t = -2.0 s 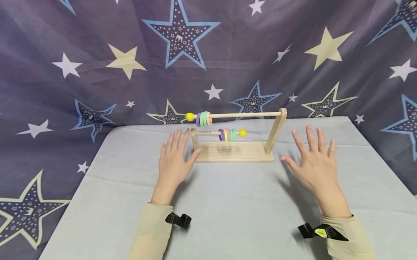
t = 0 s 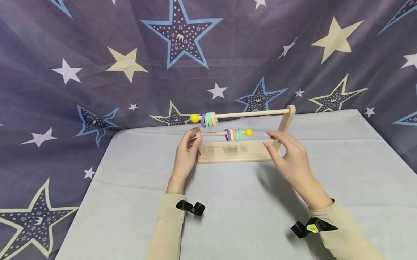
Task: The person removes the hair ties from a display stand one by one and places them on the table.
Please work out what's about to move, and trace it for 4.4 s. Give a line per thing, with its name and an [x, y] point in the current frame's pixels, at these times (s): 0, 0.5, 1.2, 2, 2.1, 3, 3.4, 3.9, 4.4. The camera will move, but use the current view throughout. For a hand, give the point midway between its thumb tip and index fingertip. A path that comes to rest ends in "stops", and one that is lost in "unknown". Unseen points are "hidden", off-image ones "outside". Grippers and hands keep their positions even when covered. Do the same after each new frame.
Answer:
green hair tie: [240, 134] [240, 134] [240, 134] [242, 134] [243, 134] [253, 135] [255, 139] [245, 148] [231, 155]
right hand: [261, 138] [248, 140] [237, 140] [237, 140] [239, 139] [249, 140] [250, 145] [243, 153] [231, 161]

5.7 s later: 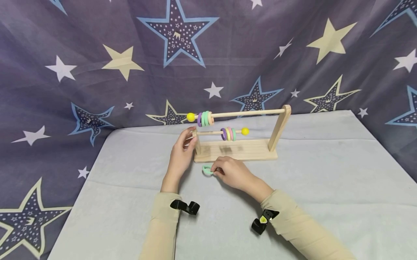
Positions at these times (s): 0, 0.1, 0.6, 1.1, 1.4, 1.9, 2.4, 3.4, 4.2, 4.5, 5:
green hair tie: [234, 134] [234, 134] [234, 134] [234, 134] [234, 134] [234, 134] [234, 134] [242, 133] [248, 136] [246, 142] [240, 147]
right hand: [209, 172] [209, 172] [208, 171] [218, 161] [225, 151] [233, 143] [231, 140] [238, 138] [242, 142] [241, 148] [237, 154]

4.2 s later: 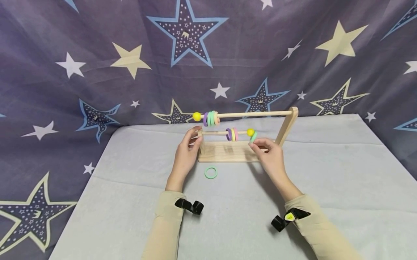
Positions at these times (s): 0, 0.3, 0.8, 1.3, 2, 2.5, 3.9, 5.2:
green hair tie: [253, 137] [251, 143] [245, 148] [237, 157] [228, 165] [225, 170] stops
right hand: [247, 143] [246, 149] [242, 155] [235, 164] [229, 170] [226, 173] [233, 147] [233, 141]

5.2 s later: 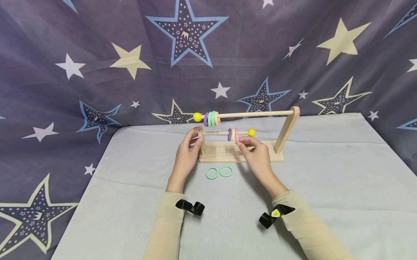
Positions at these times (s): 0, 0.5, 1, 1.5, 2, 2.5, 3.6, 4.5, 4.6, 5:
pink hair tie: [237, 135] [242, 134] [248, 134] [252, 133] [256, 134] [256, 139] [242, 157] [239, 167] stops
right hand: [234, 141] [237, 140] [243, 140] [247, 138] [250, 140] [250, 146] [241, 163] [240, 171] stops

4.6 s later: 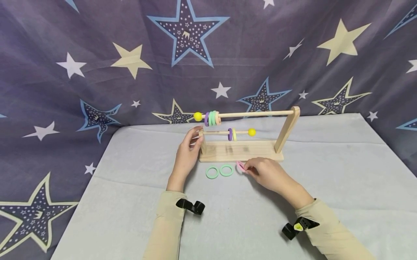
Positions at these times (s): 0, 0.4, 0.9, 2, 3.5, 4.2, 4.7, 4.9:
right hand: [241, 170] [242, 171] [241, 173] [237, 153] [232, 140] [231, 141] [234, 140] [235, 140]

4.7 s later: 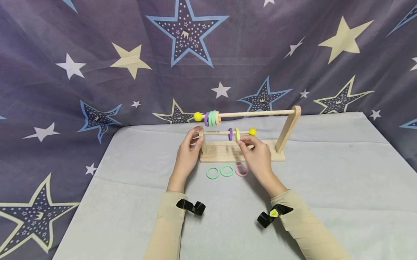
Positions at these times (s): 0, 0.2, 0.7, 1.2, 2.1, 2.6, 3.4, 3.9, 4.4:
yellow hair tie: [238, 134] [239, 134] [244, 134] [247, 134] [254, 133] [258, 136] [254, 148] [253, 156] [256, 163]
right hand: [234, 140] [235, 140] [240, 140] [242, 139] [248, 140] [251, 143] [252, 155] [254, 162] [256, 167]

